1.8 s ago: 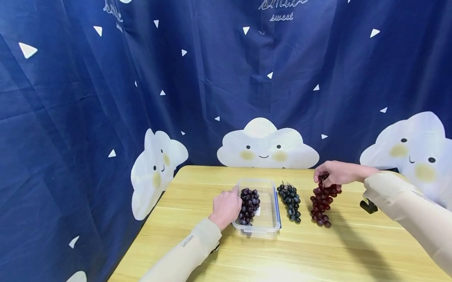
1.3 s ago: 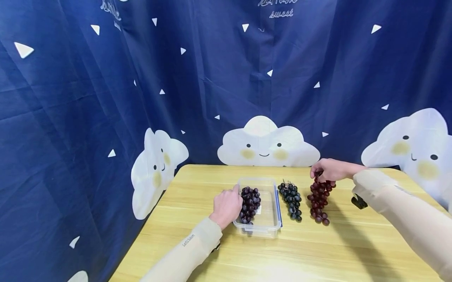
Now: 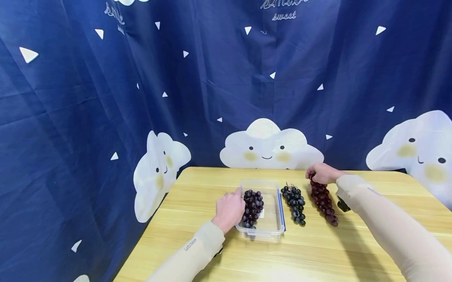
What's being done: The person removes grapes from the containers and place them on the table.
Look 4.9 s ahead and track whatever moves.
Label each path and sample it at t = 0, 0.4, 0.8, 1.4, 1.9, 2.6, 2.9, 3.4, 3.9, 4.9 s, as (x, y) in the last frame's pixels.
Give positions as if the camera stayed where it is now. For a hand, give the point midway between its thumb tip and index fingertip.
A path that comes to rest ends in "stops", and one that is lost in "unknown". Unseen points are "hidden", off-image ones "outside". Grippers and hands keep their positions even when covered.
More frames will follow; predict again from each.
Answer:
right hand: (312, 180) (312, 178) (312, 178) (317, 180) (317, 180) (311, 178) (315, 184) (318, 189) (316, 191) (314, 183)

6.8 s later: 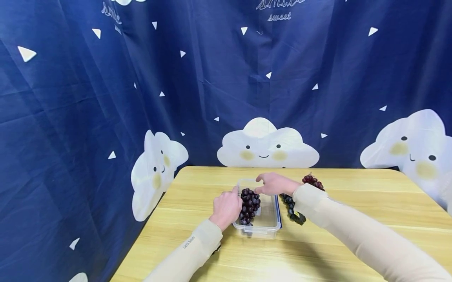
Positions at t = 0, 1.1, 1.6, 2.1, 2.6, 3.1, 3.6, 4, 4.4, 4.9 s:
dark purple grape bunch: (249, 205) (249, 205) (249, 206) (250, 206) (250, 207) (251, 206) (253, 205) (255, 203) (257, 201) (262, 195)
right hand: (254, 187) (246, 192) (243, 195) (242, 195) (242, 200) (241, 198) (244, 195) (246, 192) (248, 188) (251, 179)

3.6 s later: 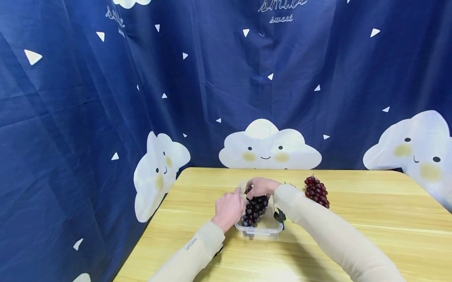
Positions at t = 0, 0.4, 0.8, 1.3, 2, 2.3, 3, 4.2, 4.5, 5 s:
dark purple grape bunch: (255, 207) (258, 205) (260, 202) (264, 197) (277, 180) (291, 176) (330, 174) (384, 202) (381, 202) (368, 199)
right hand: (246, 196) (248, 193) (250, 190) (253, 181) (267, 163) (282, 158) (321, 157) (370, 182) (367, 183) (357, 177)

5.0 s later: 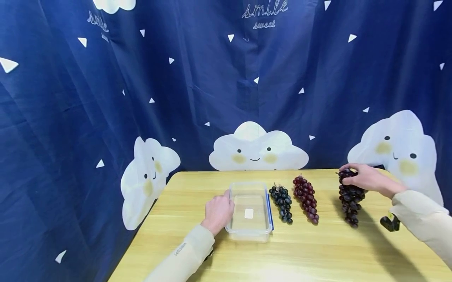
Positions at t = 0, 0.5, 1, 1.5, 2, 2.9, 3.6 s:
dark purple grape bunch: (351, 196) (343, 193) (338, 193) (336, 194) (336, 195) (339, 197) (333, 198)
right hand: (341, 176) (333, 174) (326, 173) (323, 174) (326, 176) (334, 184) (331, 188)

